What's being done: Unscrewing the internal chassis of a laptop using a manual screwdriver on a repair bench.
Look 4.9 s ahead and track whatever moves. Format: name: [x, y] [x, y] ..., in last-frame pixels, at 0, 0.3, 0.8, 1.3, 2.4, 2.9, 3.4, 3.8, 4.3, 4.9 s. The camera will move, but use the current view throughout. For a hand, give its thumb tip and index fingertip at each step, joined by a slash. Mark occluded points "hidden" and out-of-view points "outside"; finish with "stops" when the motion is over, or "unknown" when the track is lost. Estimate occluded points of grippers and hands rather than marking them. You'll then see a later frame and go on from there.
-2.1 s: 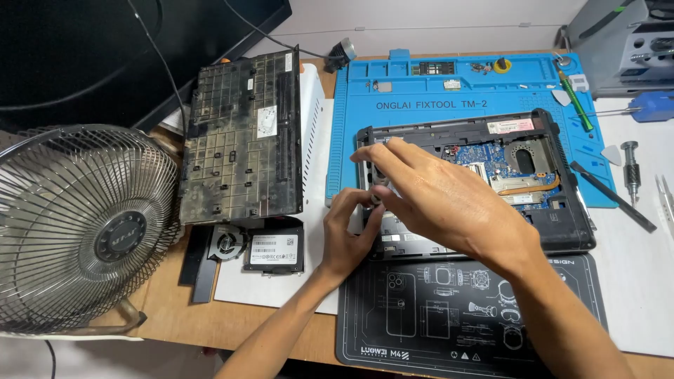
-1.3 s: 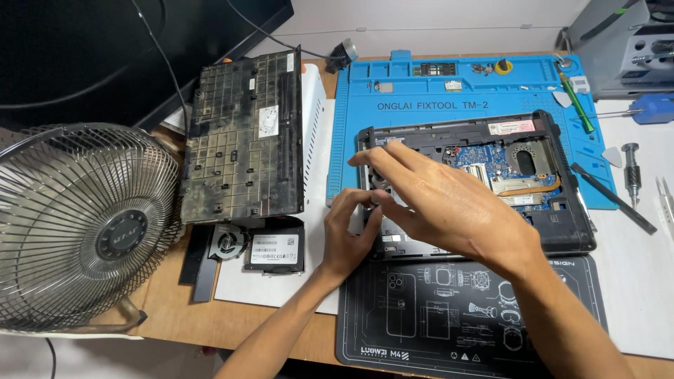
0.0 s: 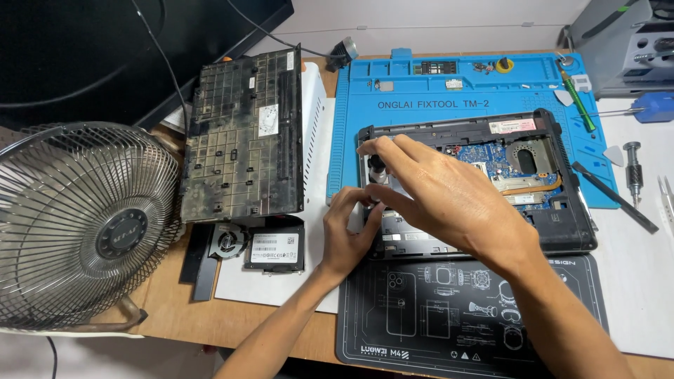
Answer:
right hand: [369, 192]/[369, 155] [367, 196]/[366, 155] [383, 199]/[365, 163] [366, 197]/[366, 157] [380, 190]/[366, 163] [386, 196]/[365, 160] [372, 194]/[366, 154] [364, 199]/[361, 164] [367, 193]/[367, 155] [380, 192]/[363, 159]

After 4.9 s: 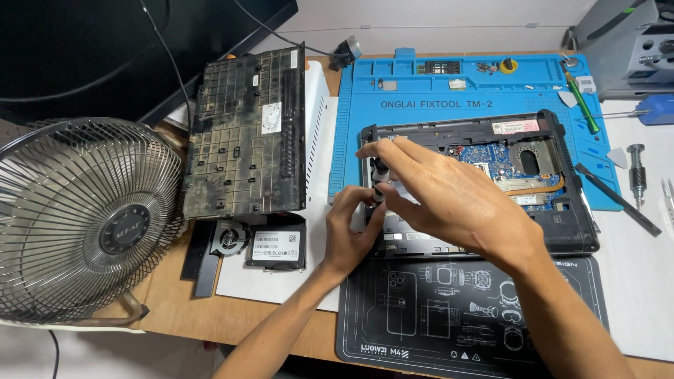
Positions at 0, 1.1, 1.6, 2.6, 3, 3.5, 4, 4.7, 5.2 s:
black and silver precision screwdriver: [380, 180] [383, 182] [382, 179] [398, 157] [399, 157] [406, 160] [564, 89] [592, 84] [630, 82]
left hand: [382, 205]/[377, 204] [384, 205]/[380, 201] [383, 204]/[377, 204] [382, 201]/[380, 195] [383, 201]/[380, 199] [383, 201]/[379, 200] [382, 200]/[381, 200] [387, 201]/[385, 202] [413, 142]/[410, 149]
right hand: [382, 191]/[366, 158] [396, 197]/[367, 164] [372, 193]/[367, 157] [398, 167]/[388, 129] [398, 166]/[388, 129] [404, 168]/[396, 125] [552, 88]/[584, 38] [577, 82]/[606, 53] [615, 81]/[645, 50]

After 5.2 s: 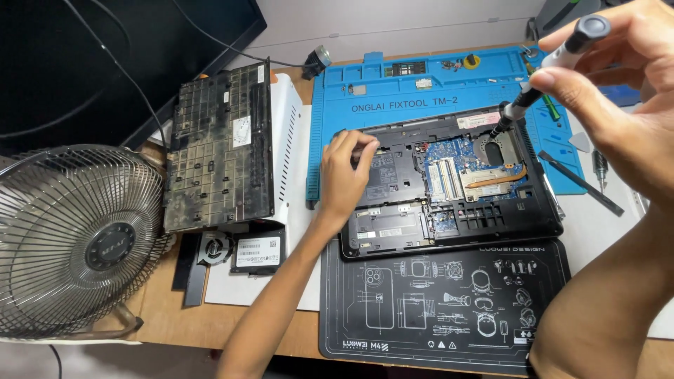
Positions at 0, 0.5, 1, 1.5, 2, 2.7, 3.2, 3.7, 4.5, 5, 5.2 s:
black and silver precision screwdriver: [546, 76] [561, 72] [510, 80] [434, 100] [423, 94] [443, 99] [466, 100] [520, 88] [502, 95] stops
left hand: [376, 144]/[374, 151] [401, 84]/[402, 90] [393, 88]/[398, 81] [378, 93]/[382, 90] [354, 81]/[364, 84] stops
right hand: [532, 76]/[555, 46] [545, 64]/[567, 50] [491, 85]/[504, 58] [426, 107]/[431, 92] [419, 96]/[423, 83] [435, 109]/[445, 93] [460, 104]/[467, 94] [517, 87]/[526, 75] [503, 93]/[505, 85] [498, 97]/[505, 87] [503, 94]/[507, 84]

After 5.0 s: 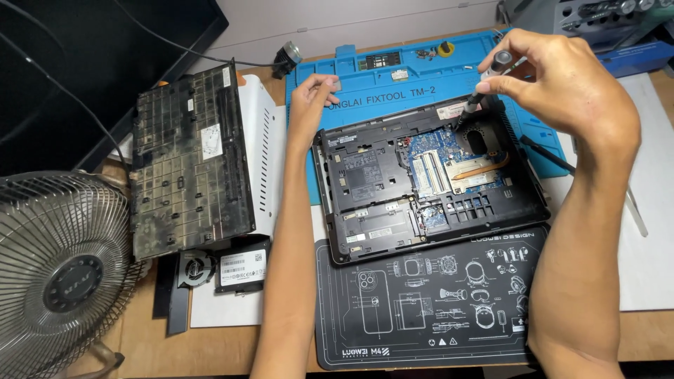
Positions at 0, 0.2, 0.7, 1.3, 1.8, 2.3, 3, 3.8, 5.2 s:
black and silver precision screwdriver: [482, 87] [486, 85] [473, 87] [480, 85] [472, 88] [463, 91] [470, 84] [478, 93] [480, 90]
right hand: [478, 87]/[485, 76] [483, 83]/[486, 72] [470, 89]/[472, 78] [473, 86]/[495, 75] [466, 91]/[471, 77] [459, 92]/[460, 83] [467, 82]/[470, 71] [472, 84]/[485, 80] [476, 98]/[485, 71]

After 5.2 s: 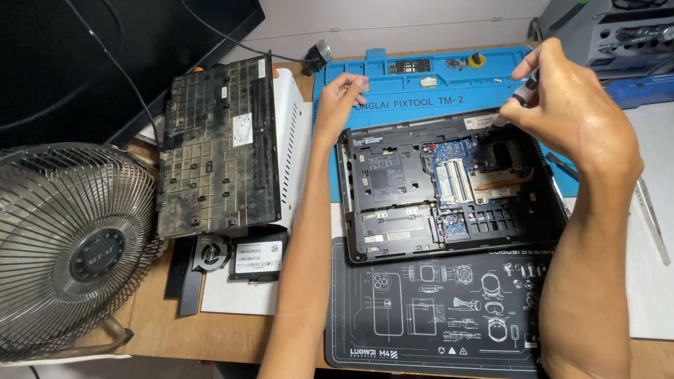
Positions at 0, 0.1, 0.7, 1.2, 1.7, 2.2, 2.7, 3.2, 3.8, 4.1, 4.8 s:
right hand: [514, 109]/[525, 83] [517, 109]/[525, 82] [523, 106]/[537, 79] [533, 101]/[541, 84] [523, 100]/[541, 73] [530, 98]/[539, 76] [525, 85]/[545, 77] [537, 92]/[538, 80] [520, 95]/[539, 81] [534, 101]/[540, 82] [526, 83]/[538, 82]

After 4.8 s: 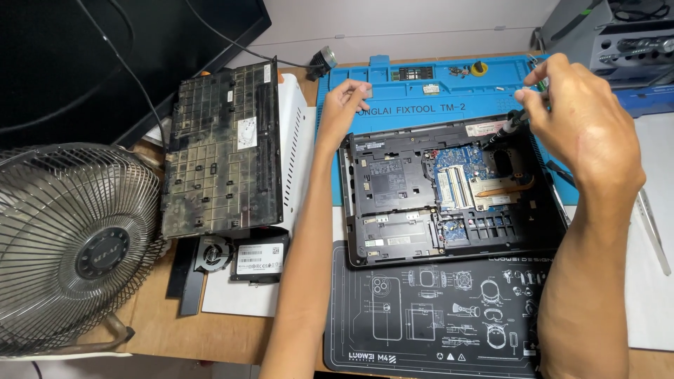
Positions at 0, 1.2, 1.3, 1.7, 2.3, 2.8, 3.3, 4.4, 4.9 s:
right hand: [526, 91]/[538, 91] [519, 111]/[520, 76] [515, 115]/[520, 75] [517, 97]/[545, 86] [510, 111]/[532, 82] [506, 99]/[538, 87] [524, 100]/[535, 93] [513, 94]/[535, 100] [532, 105]/[535, 95]

